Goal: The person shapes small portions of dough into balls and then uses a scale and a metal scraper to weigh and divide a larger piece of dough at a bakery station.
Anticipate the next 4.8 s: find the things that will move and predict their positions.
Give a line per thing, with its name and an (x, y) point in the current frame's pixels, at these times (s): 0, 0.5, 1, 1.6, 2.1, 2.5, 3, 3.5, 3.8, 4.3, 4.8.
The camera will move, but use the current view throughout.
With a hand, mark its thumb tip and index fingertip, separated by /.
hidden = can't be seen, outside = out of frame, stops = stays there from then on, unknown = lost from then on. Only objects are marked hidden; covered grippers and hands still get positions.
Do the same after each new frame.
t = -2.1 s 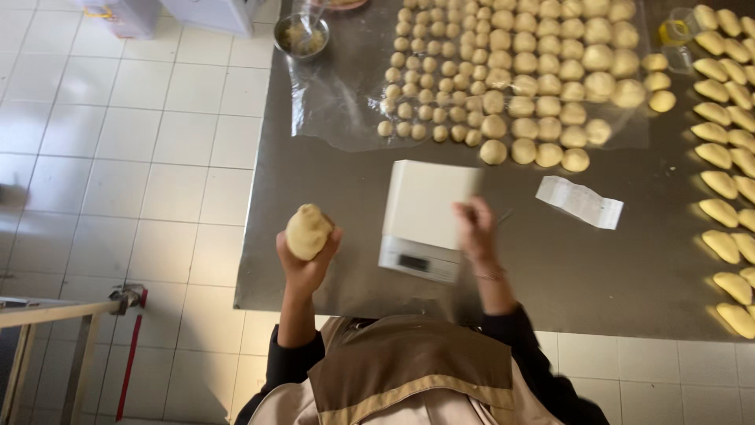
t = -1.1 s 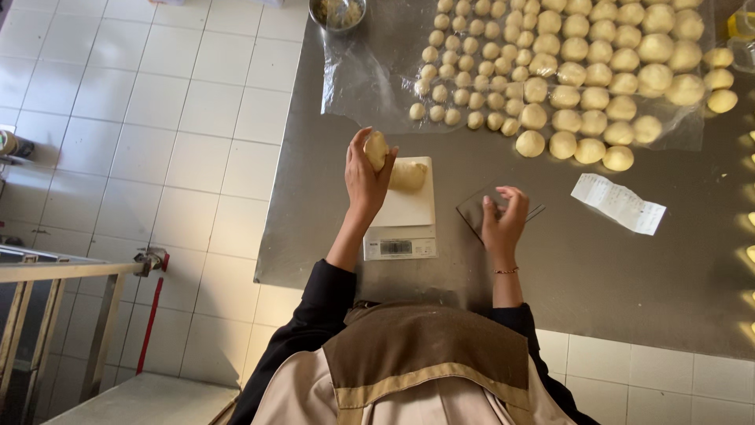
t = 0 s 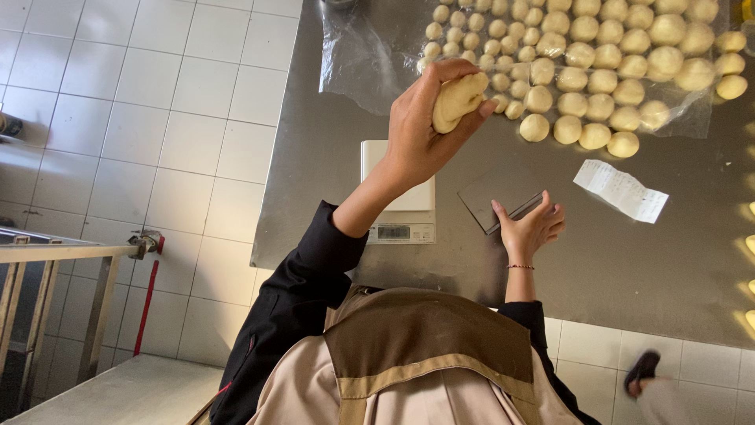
metal dough scraper: (498, 199) (499, 211) (497, 205) (495, 201) (559, 271) (628, 318) (606, 328) (515, 246) (566, 264) (701, 342) (644, 300)
large piece of dough: (458, 100) (398, 165) (397, 170) (397, 170) (402, 166) (575, 198) (511, 242) (536, 244) (580, 267) (580, 267) (558, 258)
small dough portion: hidden hidden hidden hidden hidden hidden hidden hidden (426, 182) (400, 175) (400, 175)
left hand: (493, 104)/(471, 70) (411, 196)/(398, 180) (367, 212)/(337, 188) (382, 218)/(344, 172) (383, 178)/(391, 146) (557, 219)/(602, 174) (474, 275)/(476, 223) (462, 253)/(473, 240) (434, 211)/(425, 178) (495, 228)/(495, 198) (495, 247)/(503, 227)
right hand: (495, 205)/(545, 192) (496, 215)/(550, 196) (493, 200)/(558, 175) (501, 188)/(565, 160) (551, 251)/(557, 228) (615, 293)/(609, 290) (545, 271)/(578, 256) (482, 227)/(495, 204) (513, 203)/(540, 179) (622, 267)/(651, 256) (595, 245)/(610, 234)

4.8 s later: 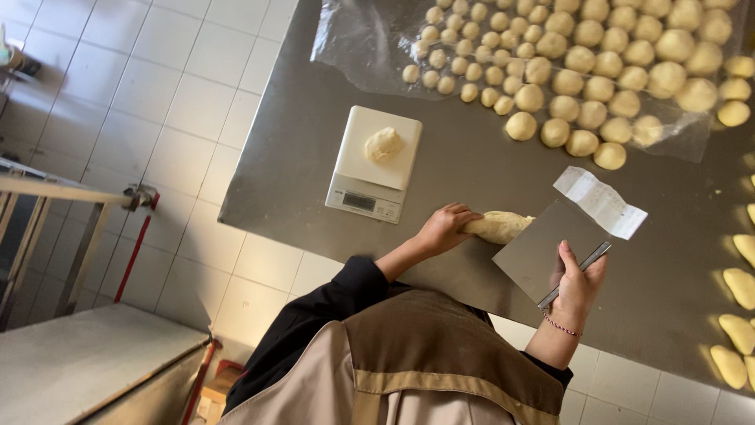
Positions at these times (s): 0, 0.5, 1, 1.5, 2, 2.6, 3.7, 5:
metal dough scraper: (550, 251) (542, 243) (537, 243) (504, 253) (399, 263) (405, 263) (417, 264) (499, 278)
large piece of dough: (500, 227) (486, 228) (489, 226) (482, 221) stops
small dough portion: (383, 145) (383, 145) (383, 145) (382, 150) (305, 135) (306, 144) (380, 159) (375, 156)
left hand: (470, 236)/(480, 216) (473, 238)/(481, 218) (472, 236)/(481, 219) (395, 160)/(380, 130) (304, 126)/(295, 116) (306, 138)/(309, 128) (399, 164)/(379, 124) (436, 184)/(431, 156)
right hand: (565, 244)/(581, 235) (553, 233)/(571, 222) (549, 232)/(567, 223) (505, 240)/(514, 229) (384, 252)/(392, 213) (377, 256)/(388, 216) (392, 247)/(407, 207) (549, 260)/(514, 264)

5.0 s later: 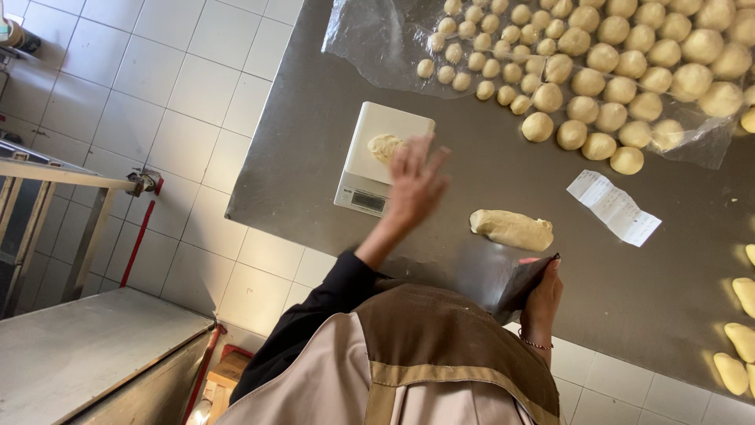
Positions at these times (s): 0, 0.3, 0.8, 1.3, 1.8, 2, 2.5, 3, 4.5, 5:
metal dough scraper: (507, 277) (514, 283) (540, 275) (521, 209) (582, 260) (589, 270) (596, 271) (587, 263) (538, 240) (606, 253)
large piece of dough: (511, 229) (511, 229) (521, 233) (532, 238) (528, 236) (528, 236) (530, 239) (527, 238) (524, 248) (543, 237)
small dough portion: (385, 148) (398, 147) (487, 158) stops
small dough portion: hidden hidden hidden hidden (386, 135) (478, 199) stops
left hand: (447, 179)/(443, 150) (402, 159)/(403, 133) (503, 242)/(511, 198) (490, 247)/(506, 218) (418, 171)/(397, 125) (474, 191)/(466, 162) (512, 239)/(524, 222) (514, 233)/(520, 221) (522, 247)/(523, 243) (430, 143)/(422, 125)
right hand: (560, 262)/(523, 263) (563, 263)/(528, 263) (566, 267)/(563, 276) (522, 209)/(533, 208) (608, 250)/(621, 249) (621, 258)/(623, 275) (627, 263)/(633, 262) (617, 254)/(623, 252) (546, 227)/(559, 226) (633, 241)/(641, 250)

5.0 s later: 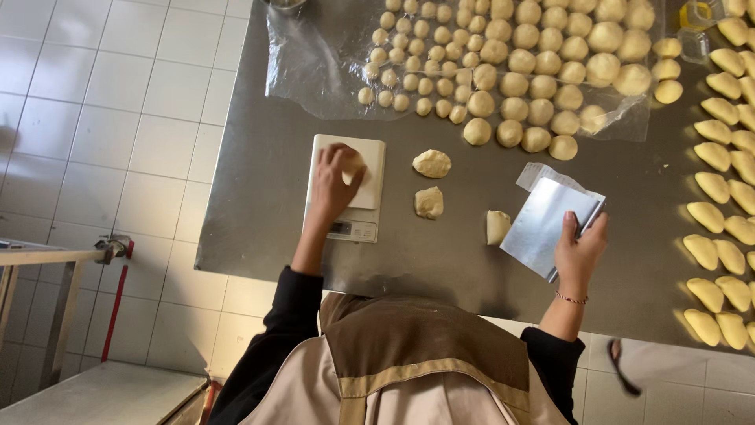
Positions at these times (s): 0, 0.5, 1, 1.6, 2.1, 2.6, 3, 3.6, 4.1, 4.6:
metal dough scraper: (551, 229) (565, 247) (560, 247) (573, 254) (574, 258) (499, 254) (490, 237) (574, 261) (584, 277) (574, 272)
left hand: (367, 165)/(355, 150) (486, 230)/(489, 203) (487, 227)/(488, 219) (424, 209)/(421, 208) (360, 183)/(332, 160) (481, 228)/(484, 219) (471, 229)/(475, 221) (296, 168)/(291, 162) (246, 183)/(254, 181) (251, 186)/(256, 182)
right hand: (569, 213)/(579, 219) (591, 233)/(599, 237) (587, 236)/(597, 237) (599, 245)/(610, 246) (599, 246)/(611, 249) (508, 235)/(526, 227) (494, 215)/(511, 204) (594, 247)/(614, 248) (606, 266)/(621, 275) (603, 268)/(622, 282)

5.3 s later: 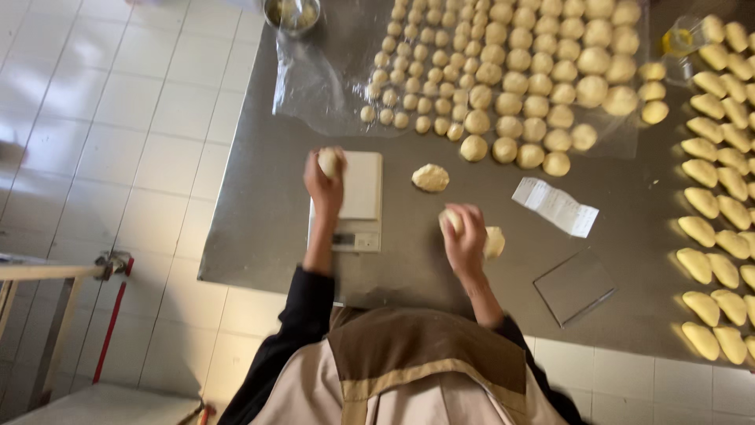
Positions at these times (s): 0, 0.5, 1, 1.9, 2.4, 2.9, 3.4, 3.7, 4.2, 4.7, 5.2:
small dough portion: (451, 221) (464, 258) (478, 295) (464, 300) (495, 304) (489, 279) (477, 305) (482, 283) (470, 261) (462, 218) (453, 217)
small dough portion: (329, 162) hidden hidden hidden (408, 266) (420, 272) (432, 278) (429, 266) (424, 245) (425, 230) (420, 227)
left hand: (339, 157)/(332, 154) (433, 279)/(439, 267) (421, 266)/(418, 263) (444, 276)/(440, 274) (424, 266)/(419, 260) (448, 258)/(443, 255) (447, 272)/(440, 270) (447, 263)/(439, 263) (431, 253)/(424, 218) (428, 241)/(427, 215) (427, 234)/(423, 214)
right hand: (441, 218)/(448, 211) (436, 281)/(447, 271) (470, 285)/(488, 284) (456, 292)/(467, 288) (487, 287)/(500, 289) (473, 264)/(490, 270) (462, 289)/(472, 295) (465, 273)/(475, 277) (466, 271)/(475, 243) (454, 231)/(459, 213) (444, 225)/(445, 206)

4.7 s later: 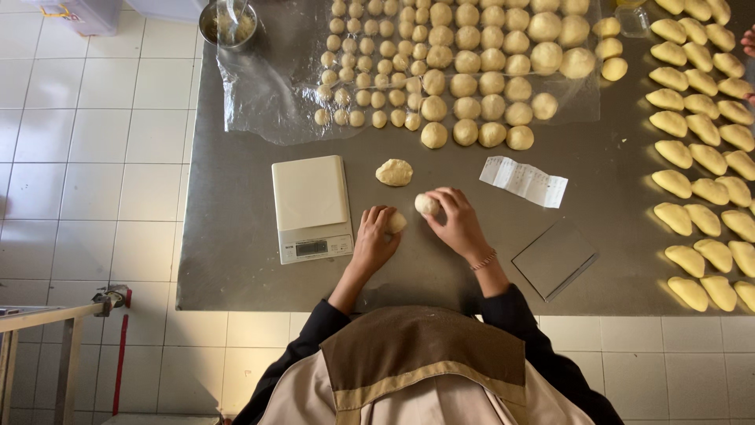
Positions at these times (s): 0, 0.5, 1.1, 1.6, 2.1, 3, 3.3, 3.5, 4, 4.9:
white digital kitchen scale: (313, 209) (313, 209) (313, 209) (296, 206) stops
small dough portion: (394, 172) (394, 172) (384, 173) (433, 270) (425, 274) (432, 296) (424, 308) (422, 309) (414, 312) (423, 282)
left hand: (400, 233)/(394, 207) (399, 225)/(392, 206) (398, 226)/(375, 196) (353, 208)/(351, 198) (350, 207)/(350, 202) stops
right hand: (424, 218)/(425, 199) (414, 214)/(411, 194) (385, 181)/(378, 156) (415, 280)/(419, 247) (402, 277)/(409, 264) (408, 290)/(418, 274) (401, 298)/(410, 286) (385, 269)/(400, 260) (395, 300)/(404, 291) (399, 266)/(410, 260)

